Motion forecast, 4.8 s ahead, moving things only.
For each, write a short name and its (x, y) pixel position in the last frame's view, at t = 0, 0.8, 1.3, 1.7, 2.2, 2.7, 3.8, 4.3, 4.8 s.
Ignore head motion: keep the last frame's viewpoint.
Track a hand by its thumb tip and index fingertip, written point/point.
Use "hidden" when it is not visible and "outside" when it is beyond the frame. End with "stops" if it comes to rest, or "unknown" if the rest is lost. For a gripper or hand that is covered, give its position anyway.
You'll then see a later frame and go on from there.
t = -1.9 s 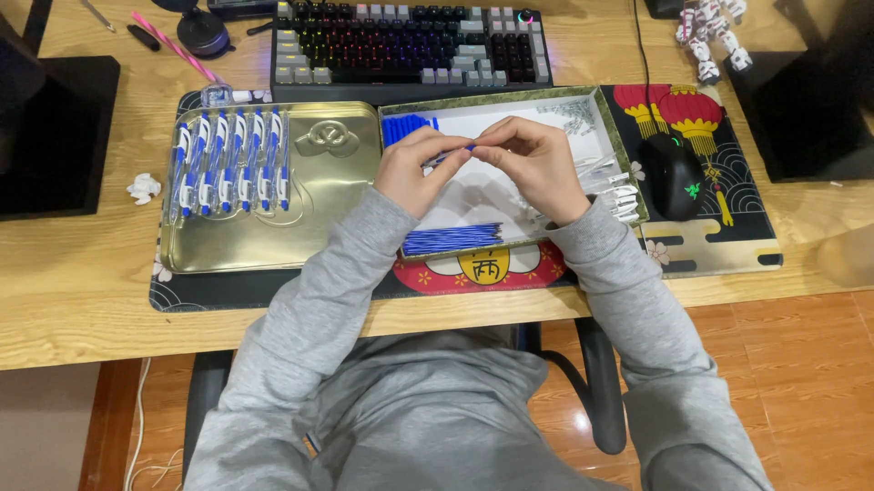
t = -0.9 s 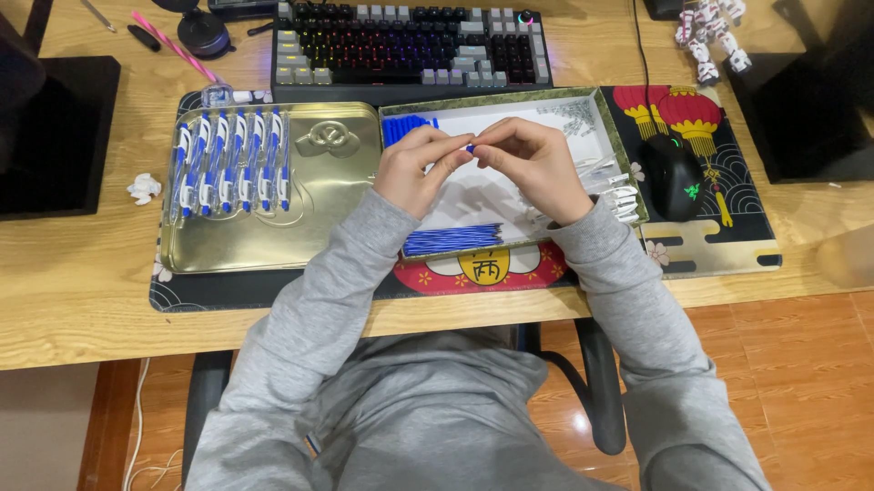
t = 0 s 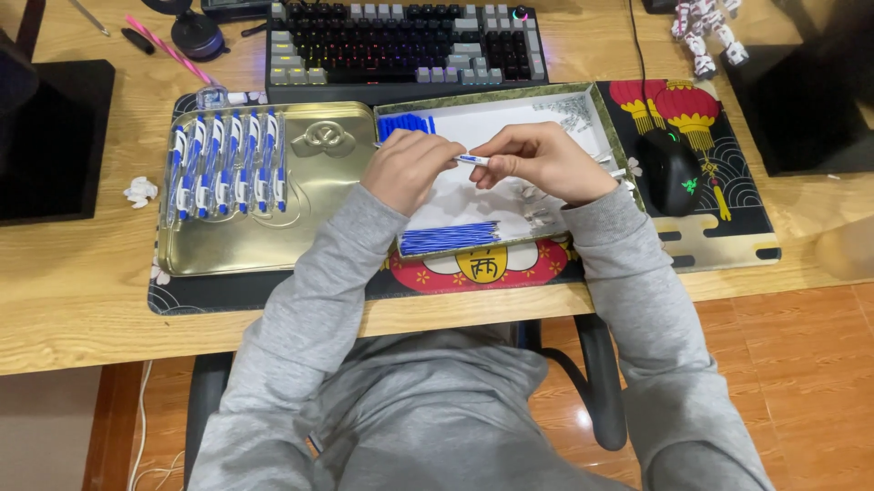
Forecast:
blue and white retractable pen: (444, 158) (440, 154) (432, 142) (432, 158) (373, 112) (294, 118) (266, 138) (284, 160) (284, 160)
left hand: (456, 155)/(462, 151) (459, 151)/(459, 145) (446, 141)/(445, 127) (457, 149)/(458, 140) (384, 125)/(386, 94) (336, 155)/(327, 127) (287, 158)/(296, 147) (340, 144)/(354, 130) (373, 128)/(382, 119)
right hand: (487, 163)/(470, 155) (485, 151)/(474, 147) (521, 101)/(488, 99) (490, 148)/(479, 142) (501, 105)/(479, 108) (499, 110)/(473, 113) (506, 127)/(501, 123) (536, 148)/(540, 153) (535, 173)/(532, 166)

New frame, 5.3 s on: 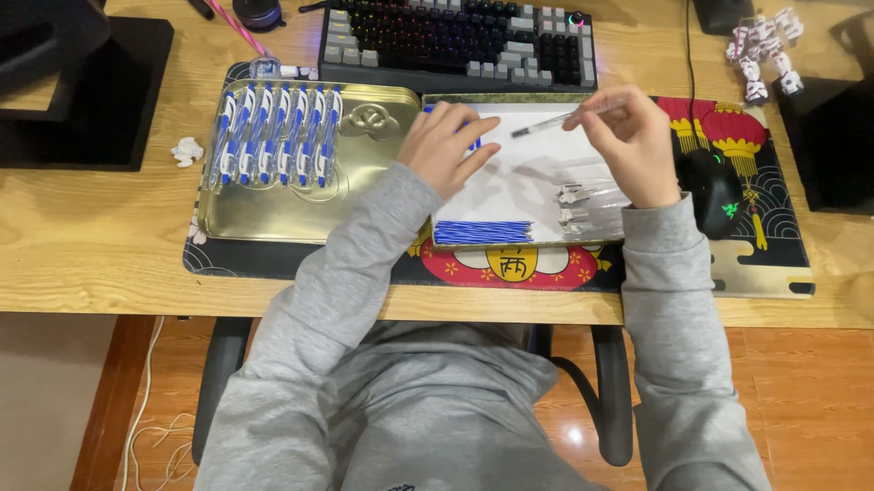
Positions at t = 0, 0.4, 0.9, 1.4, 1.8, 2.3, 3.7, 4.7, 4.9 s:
clear pen barrel with white clip: (563, 120) (537, 106) (522, 94) (523, 101) (521, 92) (452, 95) (461, 143) (465, 151) (465, 153)
left hand: (495, 148)/(494, 125) (482, 127)/(487, 107) (478, 116)/(479, 96) (481, 119)/(481, 101) (480, 114)/(482, 96) (470, 98)/(469, 79) (499, 134)/(498, 125) (504, 151)/(516, 142) (505, 153)/(513, 140)
right hand: (584, 113)/(585, 108) (604, 98)/(596, 84) (628, 140)/(613, 143) (622, 141)/(603, 145) (592, 138)/(586, 126) (580, 141)/(570, 142) (568, 153)/(562, 151) (531, 152)/(535, 144) (519, 155)/(521, 143)

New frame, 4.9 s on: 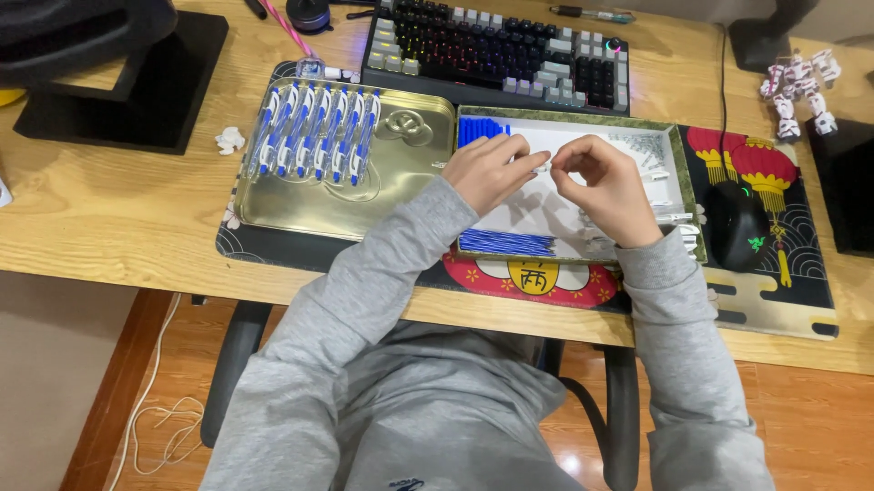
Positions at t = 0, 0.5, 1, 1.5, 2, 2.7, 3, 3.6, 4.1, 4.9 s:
clear pen barrel with white clip: (497, 165) (486, 146) (489, 146) (490, 151) (491, 150) (490, 128) (493, 131) (486, 152) (485, 160) (479, 148)
thin blue ink refill: hidden hidden hidden (508, 235) (518, 200) (532, 185) (538, 186) (575, 154) (588, 140) (529, 137)
left hand: (536, 168)/(546, 157) (530, 147)/(534, 129) (530, 150)/(532, 135) (529, 155)/(533, 141) (529, 149)/(535, 136) (513, 121)/(516, 105) (517, 125)/(521, 110) (522, 151)/(534, 141) (532, 159)/(530, 155) (525, 141)/(519, 133)
right hand: (550, 172)/(554, 160) (508, 241)/(511, 225) (515, 238)/(514, 231) (515, 240)/(515, 233) (529, 201)/(522, 196) (531, 192)/(519, 180) (532, 190)/(528, 185) (573, 154)/(603, 98) (625, 123)/(645, 119) (559, 161)/(566, 117)

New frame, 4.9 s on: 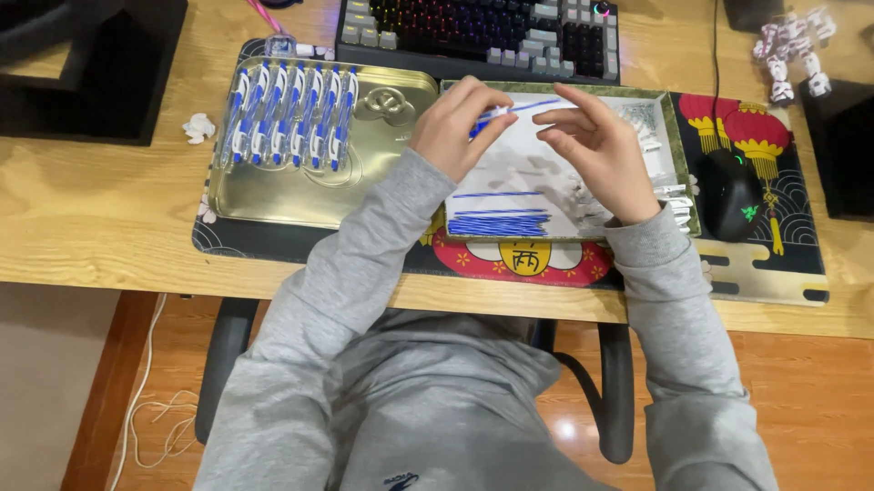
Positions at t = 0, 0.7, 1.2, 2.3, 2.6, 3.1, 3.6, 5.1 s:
clear pen barrel with white clip: (464, 124) (456, 122) (453, 128) (462, 127) (462, 127) (461, 127) (456, 128) (493, 105)
blue pen plunger: hidden hidden hidden (533, 105) (527, 112) (517, 119) (513, 120) hidden
right hand: (549, 135)/(555, 87) (514, 165)/(501, 145) (557, 156)/(549, 148) (541, 109)/(545, 94) (533, 118)/(537, 101) (521, 123)/(516, 111) (519, 127)/(512, 114) (548, 114)/(530, 104)

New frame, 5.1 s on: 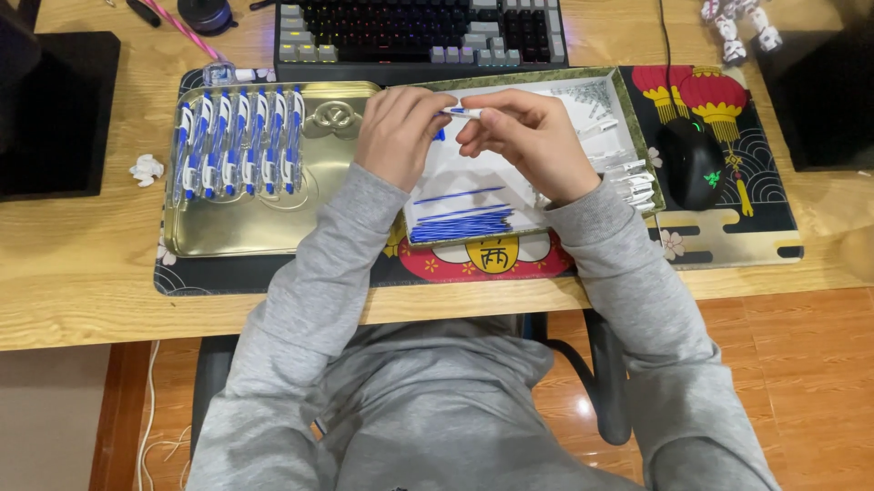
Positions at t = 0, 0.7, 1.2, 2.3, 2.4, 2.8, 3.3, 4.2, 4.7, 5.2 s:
clear pen barrel with white clip: (430, 112) (436, 117) (426, 102) (329, 136) (334, 136) (346, 144) (306, 138) (308, 143) stops
left hand: (445, 116)/(452, 104) (449, 121)/(457, 106) (430, 109)/(435, 93) (346, 130)/(334, 129) (345, 140)/(339, 134) (352, 158)/(345, 136) (316, 147)/(304, 156) (326, 138)/(317, 144) (386, 128)/(378, 132) (596, 151)/(578, 144)
right hand: (483, 115)/(464, 106) (493, 105)/(460, 105) (504, 77)/(476, 56) (484, 99)/(463, 78) (481, 101)/(463, 80) (474, 110)/(456, 92) (468, 120)/(445, 112) (566, 134)/(568, 138) (579, 119)/(580, 124) (591, 83)/(586, 77)

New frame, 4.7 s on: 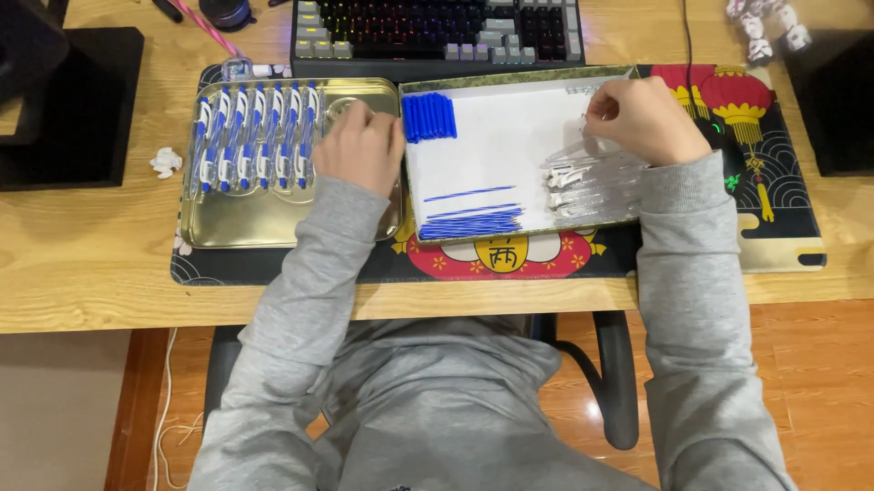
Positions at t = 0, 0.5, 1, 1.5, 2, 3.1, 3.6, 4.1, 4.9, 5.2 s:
clear pen barrel with white clip: hidden (607, 143) (600, 137) (471, 109) (461, 138) (438, 133) (438, 132) (434, 123) (432, 120) (424, 116)
thin blue ink refill: (468, 192) (468, 192) (468, 192) (468, 192) (468, 192) (468, 192) (470, 197) (480, 170) (490, 136) (493, 128)
left hand: (398, 124)/(390, 128) (611, 151)/(593, 144) (584, 146)/(584, 137) (416, 144)/(484, 97) (467, 145)/(480, 126) (452, 133)/(462, 110) (451, 131)/(461, 111) (449, 127)/(457, 104) (445, 127)/(446, 98) (438, 121)/(436, 89)
right hand: (594, 118)/(594, 123) (607, 81)/(601, 75) (637, 58)/(630, 54) (580, 82)/(574, 75) (517, 124)/(511, 123) (478, 183)/(482, 175) (462, 197)/(473, 182) (486, 169)/(493, 168) (494, 138)/(483, 123) (499, 131)/(497, 129)

